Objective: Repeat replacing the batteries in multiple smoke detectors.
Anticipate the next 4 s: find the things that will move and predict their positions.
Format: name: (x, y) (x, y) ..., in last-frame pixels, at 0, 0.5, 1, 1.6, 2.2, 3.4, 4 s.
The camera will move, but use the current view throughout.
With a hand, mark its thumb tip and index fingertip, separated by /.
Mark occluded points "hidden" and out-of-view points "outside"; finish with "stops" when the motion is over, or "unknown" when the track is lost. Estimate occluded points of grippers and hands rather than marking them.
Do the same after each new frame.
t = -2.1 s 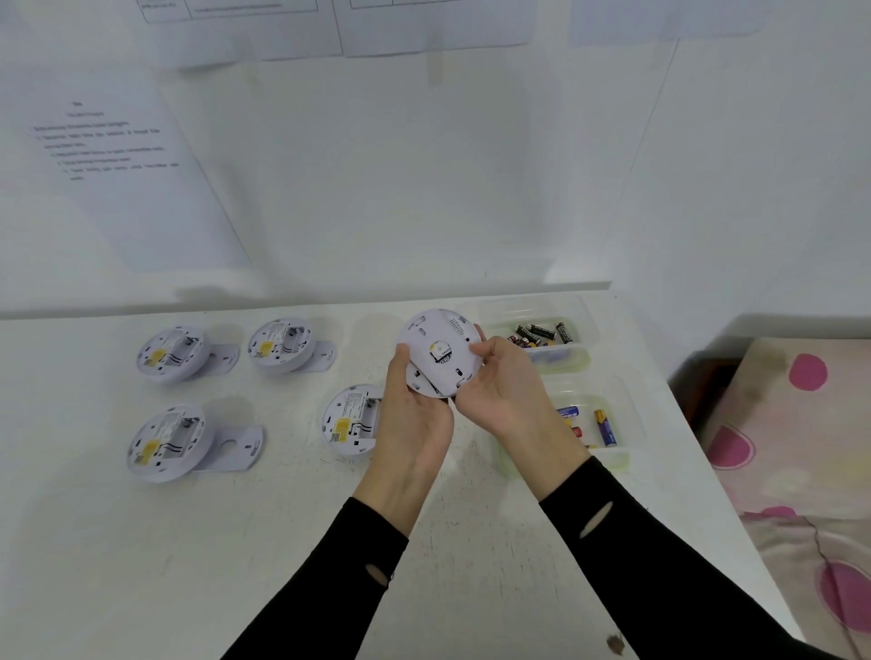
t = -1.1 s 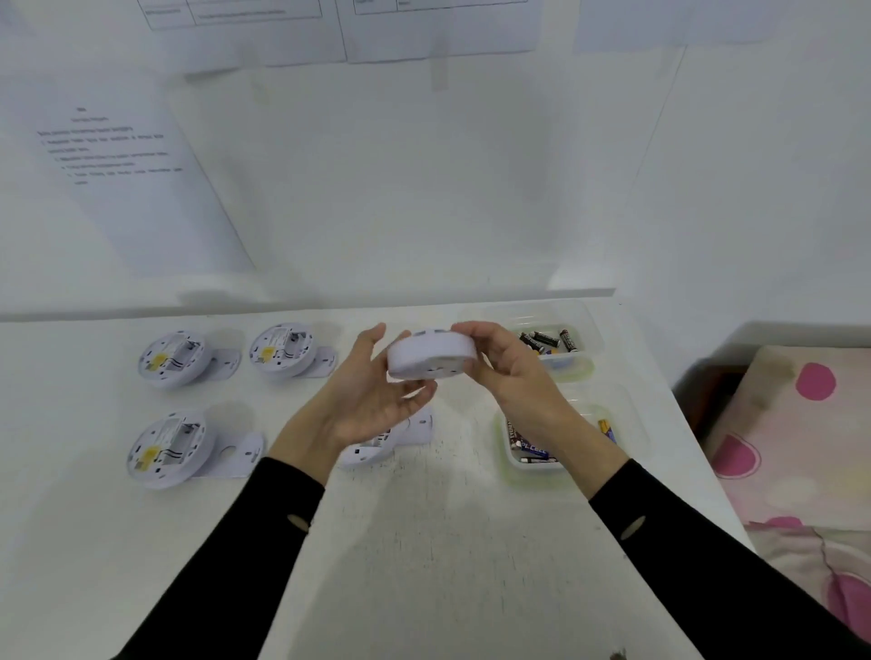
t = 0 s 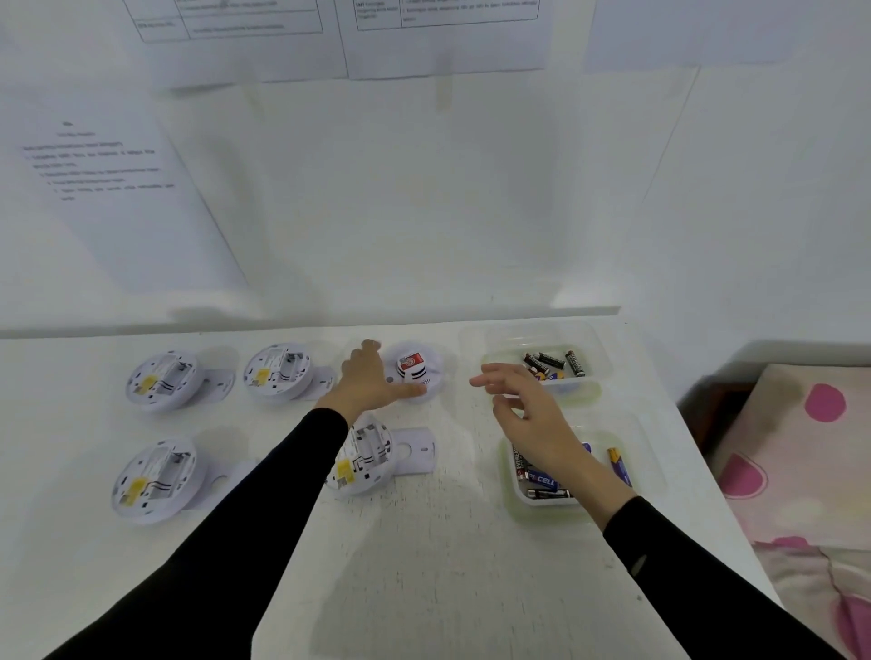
round white smoke detector: (412, 369) (411, 371) (399, 383) stops
round white smoke detector: (361, 456) (361, 456) (358, 454) (394, 460) (441, 394) (445, 370) (456, 368)
white mounting plate: (407, 450) (407, 450) (407, 450) (436, 508) (442, 506) stops
black AA battery: hidden hidden hidden hidden hidden (511, 336) (478, 387)
left hand: (424, 388)/(378, 350) (441, 384)/(388, 361) (385, 484)/(342, 406) (423, 511)/(372, 417) (405, 362)/(475, 358) (412, 362)/(456, 332) (421, 341)/(446, 327)
right hand: (498, 402)/(470, 386) (496, 404)/(468, 389) (415, 454)/(402, 423) (449, 503)/(442, 458) (538, 354)/(525, 345) (525, 332)/(519, 330) (491, 367)/(494, 361)

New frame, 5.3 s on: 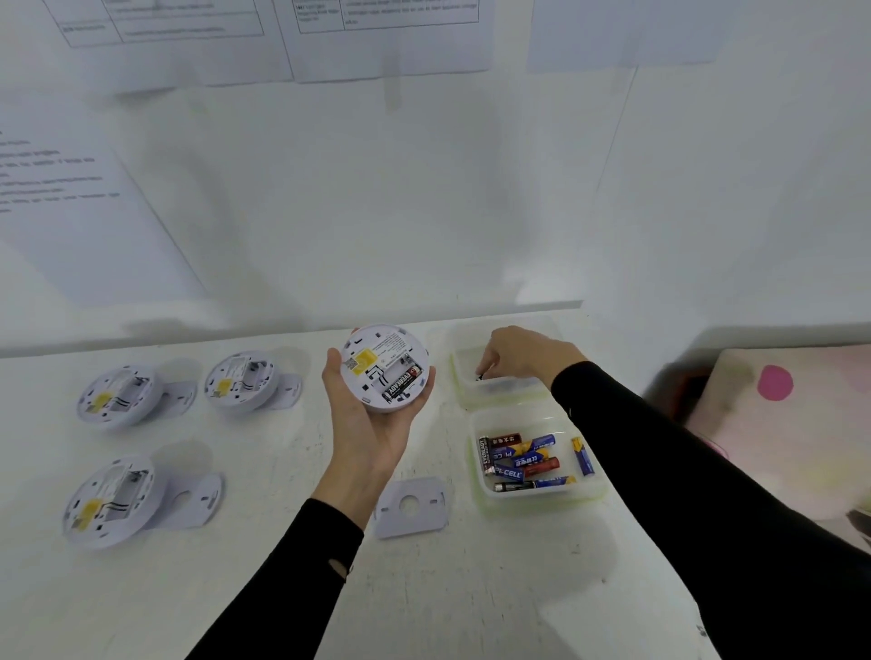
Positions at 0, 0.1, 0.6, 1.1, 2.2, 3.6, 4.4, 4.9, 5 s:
round white smoke detector: (385, 367) (387, 367) (395, 367) (407, 369) (301, 461) (369, 428) (367, 429) (367, 436) (364, 454)
white mounting plate: (410, 506) (410, 506) (410, 506) (410, 506) (399, 500) (365, 430) (365, 430) hidden hidden
black AA battery: (401, 382) (403, 381) (410, 382) (430, 383) (311, 483) hidden hidden hidden hidden
black AA battery: (482, 373) (476, 371) (436, 356) (420, 374) (304, 472) hidden hidden hidden hidden
left hand: (347, 346)/(382, 336) (349, 345)/(385, 337) (353, 347)/(384, 336) (365, 352)/(397, 337) (252, 444)/(313, 431) (330, 431)/(348, 405) (335, 412)/(355, 400) (302, 409)/(343, 411) (321, 436)/(338, 428)
right hand: (485, 376)/(480, 376) (484, 375)/(482, 376) (448, 361)/(434, 343) (379, 390)/(433, 359) (392, 526)/(390, 475) (383, 425)/(378, 403) (389, 442)/(379, 412) (384, 461)/(370, 431) (391, 475)/(369, 457)

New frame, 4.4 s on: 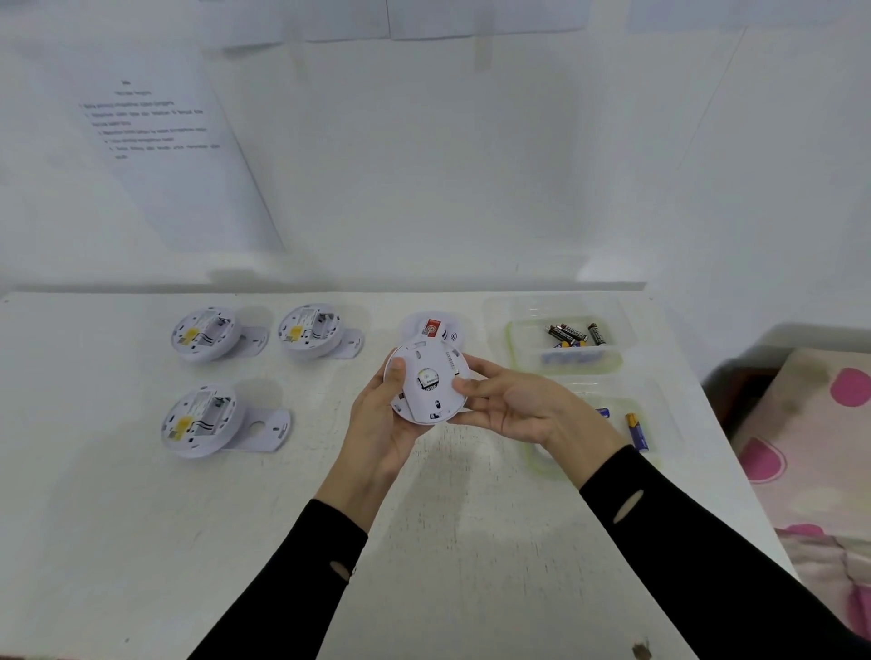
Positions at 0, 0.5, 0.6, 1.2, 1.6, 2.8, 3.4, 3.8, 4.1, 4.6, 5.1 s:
round white smoke detector: (427, 381) (427, 387) (422, 405) (422, 432) (422, 429) (434, 438) stops
round white smoke detector: (203, 420) (203, 420) (203, 420) (203, 420) (203, 420) (214, 408) (408, 370) (449, 347) (475, 332) (484, 339) (486, 342)
white mounting plate: (259, 429) (259, 429) (259, 429) (259, 429) hidden (284, 460) (479, 500) stops
black AA battery: hidden hidden hidden hidden hidden hidden hidden hidden (557, 324) (561, 284) (510, 330)
left hand: (404, 357)/(419, 351) (373, 353)/(407, 361) (387, 381)/(399, 377) (383, 431)/(387, 422) (286, 414)/(301, 401) (240, 439)/(212, 385) (370, 352)/(394, 354) (417, 338)/(454, 329) (441, 320)/(477, 316) (452, 318)/(481, 310) (448, 316)/(493, 322)
right hand: (452, 391)/(442, 364) (446, 408)/(437, 377) (450, 423)/(432, 402) (427, 475)/(441, 391) (386, 469)/(438, 395) (288, 485)/(286, 442) (489, 533)/(492, 496) (539, 354)/(535, 342) (556, 329)/(554, 329) (566, 269)/(567, 262) (520, 337)/(527, 329)

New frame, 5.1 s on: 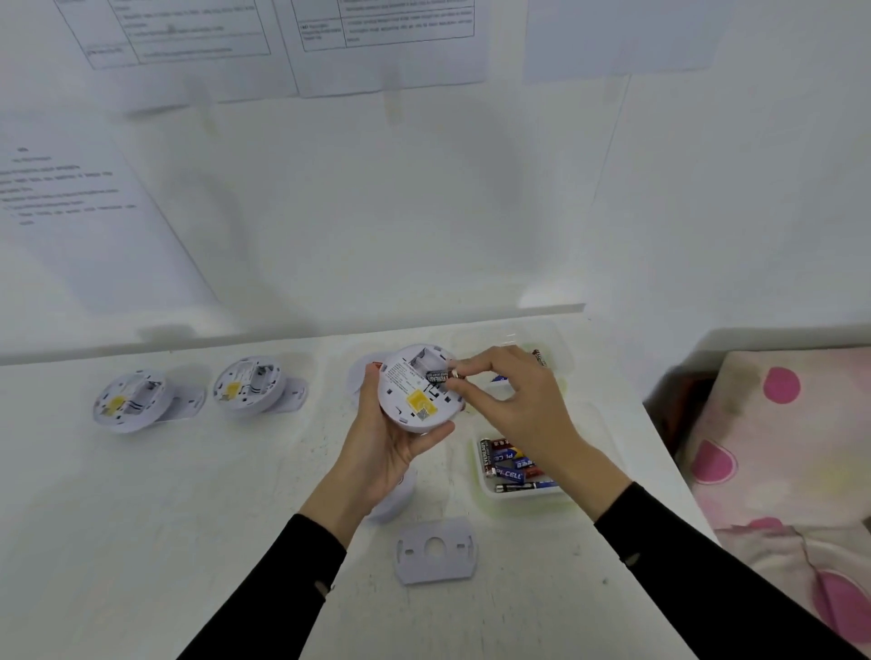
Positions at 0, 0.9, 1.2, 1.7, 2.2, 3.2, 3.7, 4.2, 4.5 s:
round white smoke detector: (421, 388) (423, 393) (408, 390) (403, 394) (420, 396) (433, 395) (412, 396) (354, 425) (356, 428)
white mounting plate: (435, 550) (435, 550) (435, 550) (435, 550) (435, 550) (435, 550) (435, 550) (433, 551) (422, 538)
black AA battery: (440, 376) (433, 386) (418, 384) (414, 387) (429, 389) (441, 388) (423, 387) (363, 415) (365, 418)
blue and yellow AA battery: hidden hidden (505, 376) (476, 328) (440, 373) (452, 385) (435, 383) (374, 409) (376, 411)
left hand: (379, 365)/(427, 366) (387, 356)/(430, 370) (371, 359)/(416, 371) (366, 361)/(410, 371) (384, 361)/(426, 375) (394, 357)/(430, 364) (372, 360)/(413, 369) (311, 397)/(359, 400) (313, 407)/(361, 406)
right hand: (449, 382)/(457, 373) (439, 394)/(441, 364) (496, 366)/(492, 364) (485, 326)/(471, 321) (448, 368)/(449, 361) (440, 364)/(449, 346) (437, 358)/(448, 348) (438, 585)/(428, 544) (425, 570)/(423, 523)

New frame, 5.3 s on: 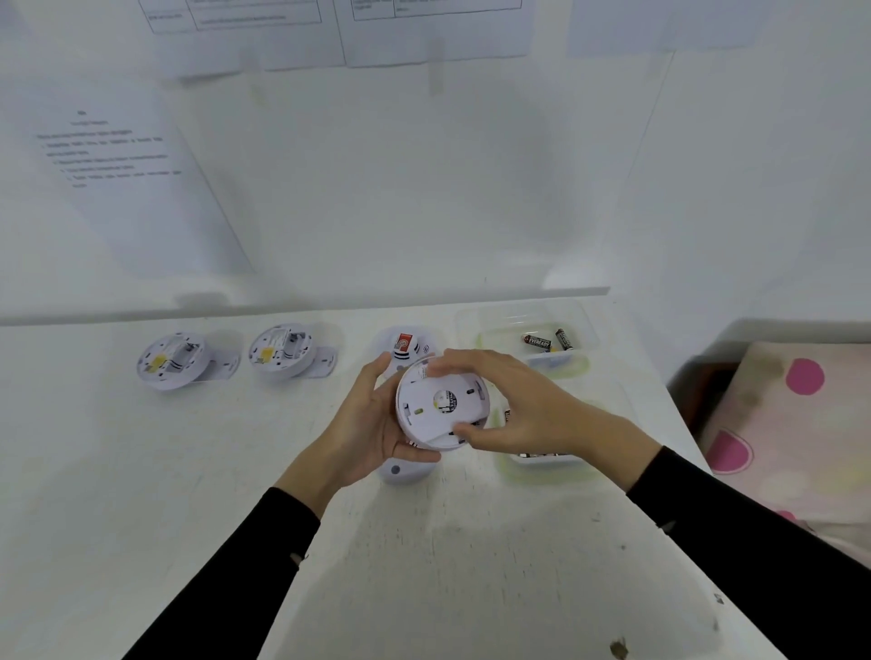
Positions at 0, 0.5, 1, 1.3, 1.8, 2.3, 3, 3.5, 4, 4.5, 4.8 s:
round white smoke detector: (441, 404) (443, 396) (455, 378) (448, 374) (437, 374) (301, 414) (206, 439) stops
round white smoke detector: (173, 361) (173, 361) (173, 361) (173, 361) (173, 361) (173, 361) (173, 361) (173, 361) (173, 361) (143, 359) (114, 347)
white mounting plate: (445, 401) (445, 389) (457, 371) (450, 370) (439, 370) hidden hidden hidden hidden hidden hidden
white mounting plate: (219, 363) (219, 363) (219, 363) (219, 363) (219, 363) (219, 363) (219, 363) (219, 363) (219, 363) (206, 369) (200, 361)
left hand: (393, 355)/(440, 368) (443, 416)/(444, 372) (433, 392)/(431, 360) (422, 381)/(427, 354) (404, 372)/(412, 356) (268, 410)/(282, 404) (177, 443)/(169, 476) (130, 419)/(176, 428) (163, 378)/(123, 360) (159, 379)/(143, 361) (136, 371)/(98, 340)
right hand: (457, 425)/(433, 365) (470, 359)/(458, 336) (477, 349)/(468, 351) (472, 350)/(464, 347) (464, 355)/(456, 340) (344, 413)/(325, 392) (275, 459)/(259, 443) (246, 417)/(240, 399) (210, 387)/(196, 379) (204, 375)/(220, 359) (203, 374)/(207, 341)

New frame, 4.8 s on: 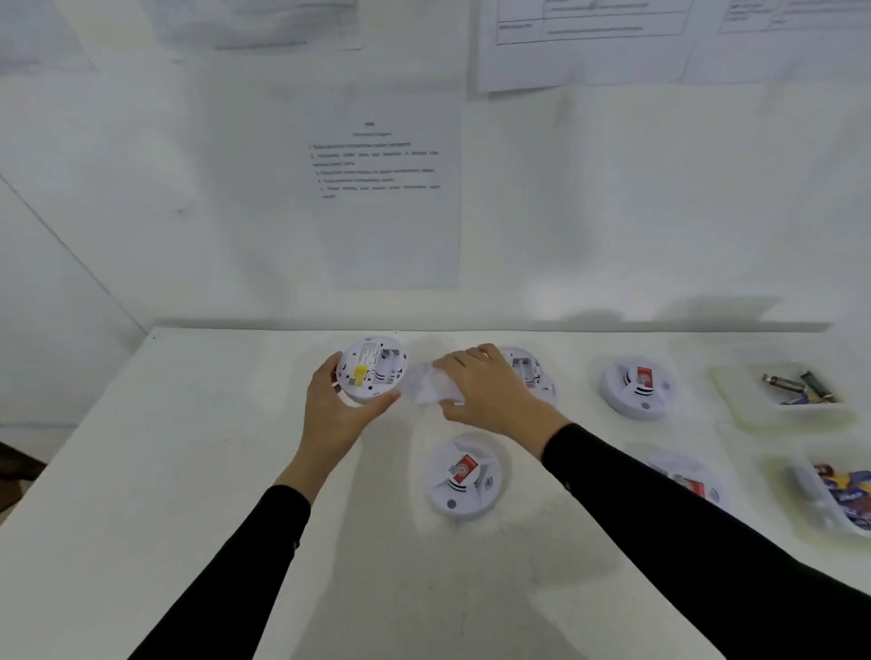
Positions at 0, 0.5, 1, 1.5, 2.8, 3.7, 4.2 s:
round white smoke detector: (372, 369) (598, 442) (773, 471) (786, 423) (754, 382) (769, 394) (766, 387)
white mounting plate: (433, 384) (719, 526) (783, 589) (777, 581) stops
black AA battery: (783, 382) (783, 382) (783, 382) (779, 383) (738, 400) (712, 415) (705, 410)
left hand: (397, 396)/(362, 361) (632, 502)/(576, 412) (835, 521)/(726, 437) (832, 421)/(764, 393) (734, 366)/(733, 351) (753, 374)/(766, 366) (739, 369)/(768, 356)
right hand: (445, 399)/(440, 363) (737, 572)/(728, 520) (816, 633)/(797, 584) (866, 402)/(825, 387) (854, 397)/(851, 387) outside/(866, 358) (816, 366)/(792, 355)

